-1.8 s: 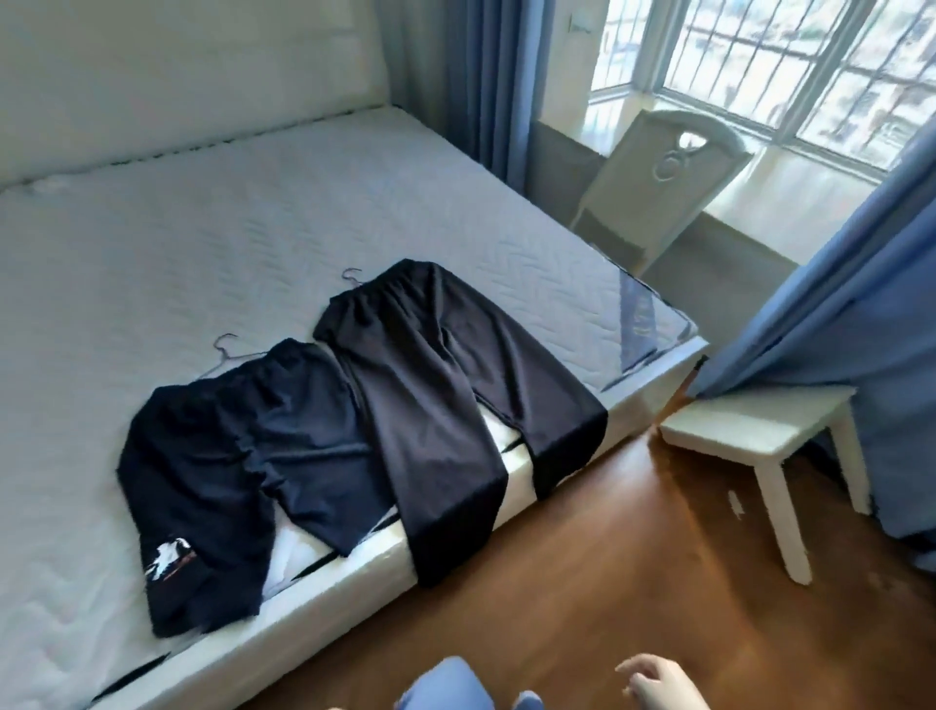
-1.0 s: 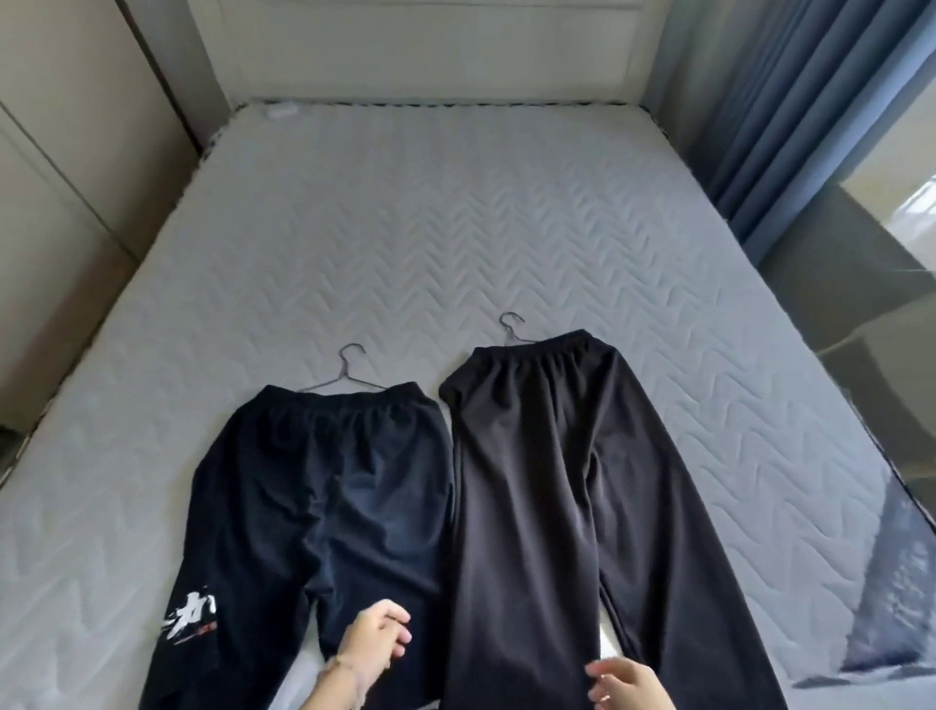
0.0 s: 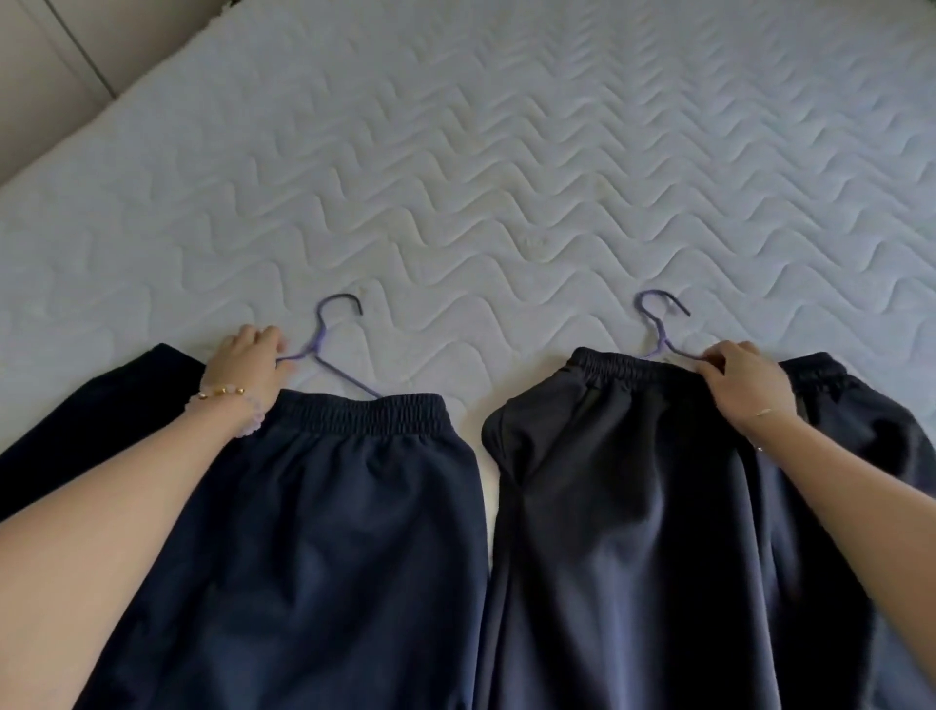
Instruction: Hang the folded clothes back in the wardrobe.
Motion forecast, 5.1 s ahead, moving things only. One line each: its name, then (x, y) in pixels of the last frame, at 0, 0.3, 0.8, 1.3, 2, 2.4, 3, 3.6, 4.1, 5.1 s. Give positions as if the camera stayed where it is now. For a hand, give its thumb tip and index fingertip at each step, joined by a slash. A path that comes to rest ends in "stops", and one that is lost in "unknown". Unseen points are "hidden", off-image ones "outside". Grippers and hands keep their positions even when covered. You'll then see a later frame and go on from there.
navy shorts on purple hanger: (292, 564) (283, 555) (60, 581) hidden hidden hidden hidden hidden hidden hidden
black trousers on purple hanger: (687, 556) (692, 565) (794, 535) hidden hidden hidden hidden hidden hidden hidden
left hand: (287, 356)/(276, 350) (250, 358)/(250, 359) outside unknown
right hand: (703, 363)/(707, 364) (733, 345)/(727, 351) outside unknown

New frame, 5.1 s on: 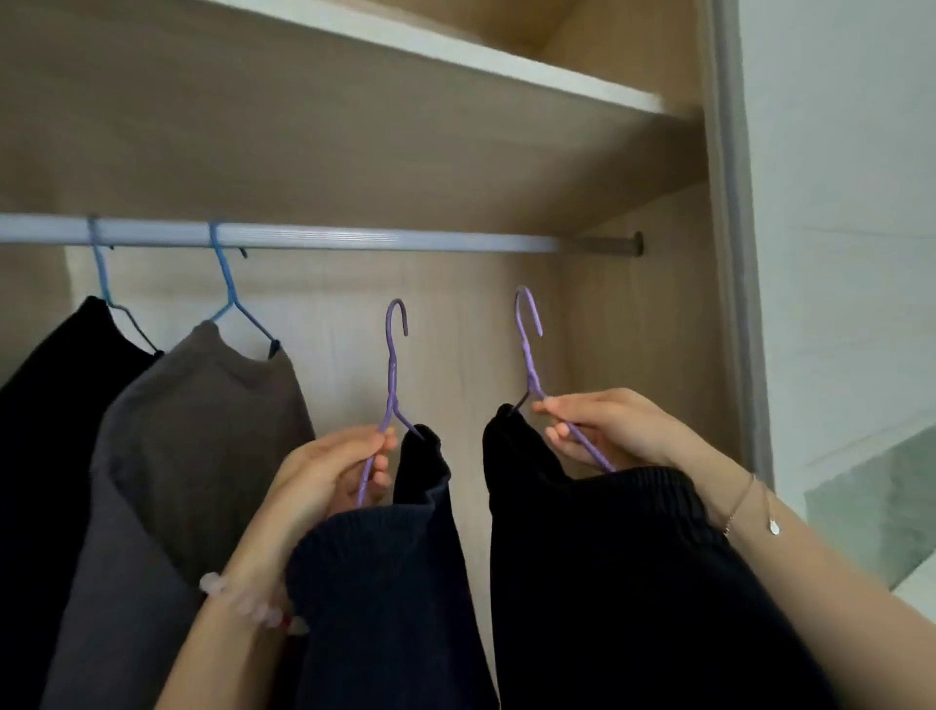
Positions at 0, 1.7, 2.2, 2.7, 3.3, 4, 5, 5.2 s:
gray cat T-shirt on blue hanger: (183, 512) (183, 512) (183, 512) (183, 512) (183, 512) (183, 512) (237, 599) (243, 611)
navy shorts on purple hanger: (388, 615) (400, 413) (423, 373) (404, 406) (423, 469) (423, 469) (396, 516) (455, 591)
black trousers on purple hanger: (629, 600) hidden (493, 384) (504, 402) (530, 459) stops
left hand: (380, 439)/(401, 441) (381, 359)/(388, 359) (362, 272)/(370, 274) (358, 309)/(368, 312) (340, 306)/(337, 296) (323, 342)/(328, 307) (234, 387)/(225, 351) (227, 389)/(219, 357)

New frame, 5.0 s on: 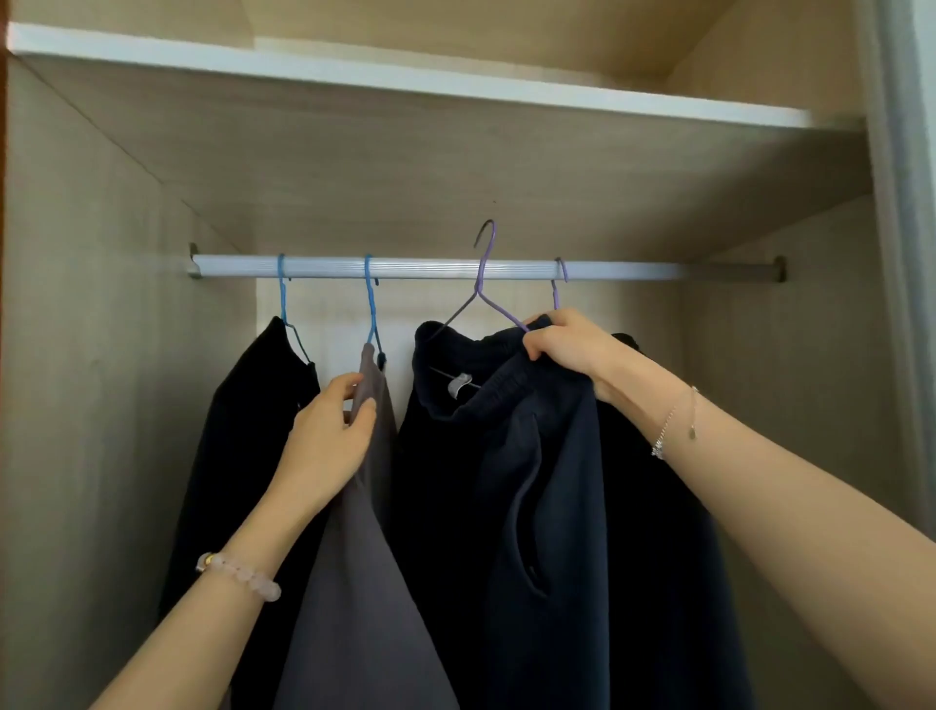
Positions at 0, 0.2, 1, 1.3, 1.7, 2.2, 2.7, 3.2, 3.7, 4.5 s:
gray cat T-shirt on blue hanger: (358, 586) (362, 599) (389, 521) (389, 521) (389, 521) (389, 521) (389, 521) (389, 521) (389, 521) (415, 553)
navy shorts on purple hanger: (505, 527) (561, 611) hidden hidden hidden (778, 557) (744, 487) (722, 490) (770, 448) (770, 448)
black trousers on purple hanger: (665, 556) (665, 556) (665, 556) (665, 556) (596, 525) (537, 498) (551, 508) (581, 510) (618, 498) (583, 510)
right hand: (534, 357)/(523, 344) (586, 421)/(550, 411) unknown

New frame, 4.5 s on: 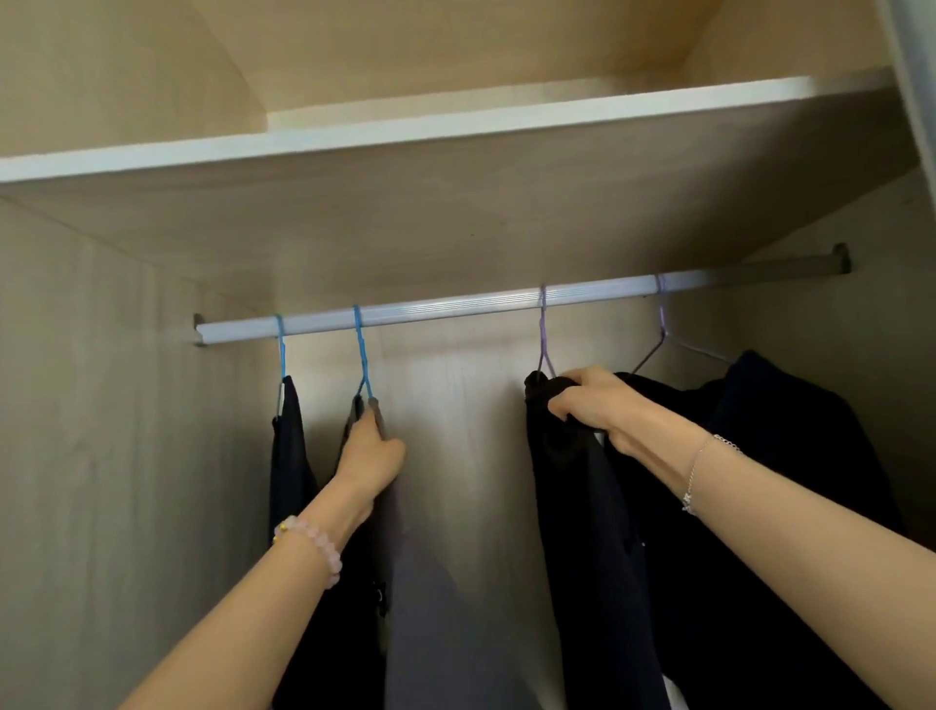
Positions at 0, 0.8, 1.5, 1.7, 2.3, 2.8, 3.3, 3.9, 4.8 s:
black T-shirt on blue hanger: (300, 505) (300, 505) (300, 505) (300, 505) (255, 610) (265, 585) (254, 622) outside outside
gray cat T-shirt on blue hanger: (417, 615) (419, 585) (427, 589) (423, 583) (478, 640) stops
black trousers on purple hanger: (592, 571) (555, 569) (573, 562) (568, 557) (564, 554) (572, 568) (593, 585) outside outside
white sliding wardrobe door: (916, 73) (916, 73) (916, 73) (916, 73) (916, 73) (916, 73) (916, 73) (916, 73) outside
left hand: (395, 449)/(380, 404) (396, 464)/(410, 402) (416, 451)/(421, 406) (417, 439)/(422, 402) (310, 390)/(294, 360) (230, 431)/(234, 446) (265, 421)/(254, 389) outside outside
right hand: (562, 418)/(543, 415) (548, 416)/(528, 413) (570, 420)/(541, 407) (567, 422)/(540, 413) (561, 419)/(551, 398) (566, 424)/(551, 407) (576, 427)/(568, 396) outside outside

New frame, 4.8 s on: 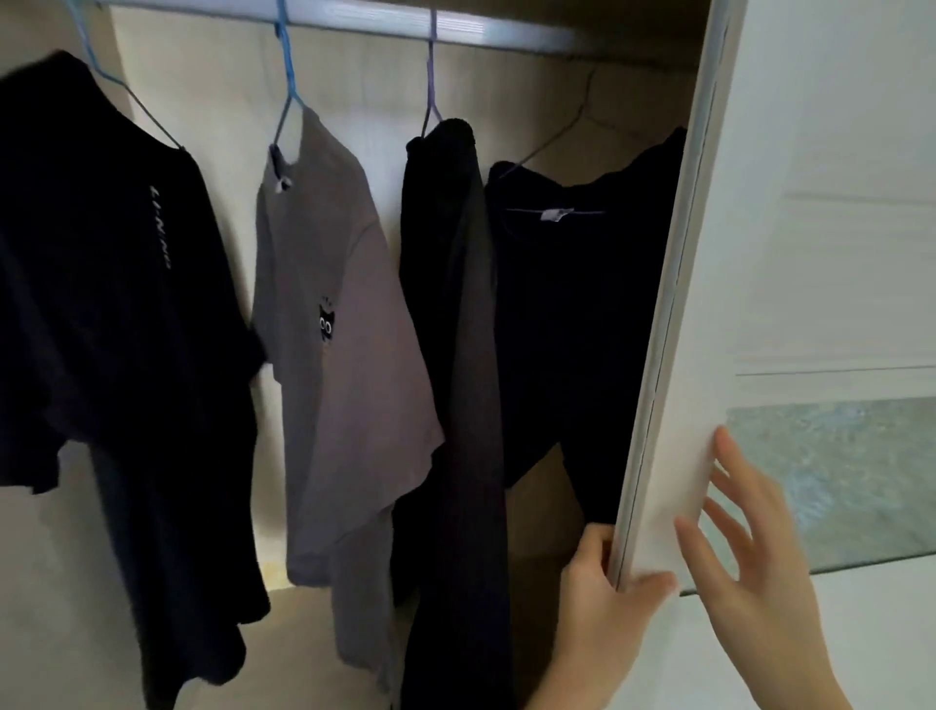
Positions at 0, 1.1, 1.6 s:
white sliding wardrobe door: (804, 476) (17, 546) outside
left hand: (687, 580)/(649, 540) outside outside
right hand: (674, 519)/(710, 430) outside outside

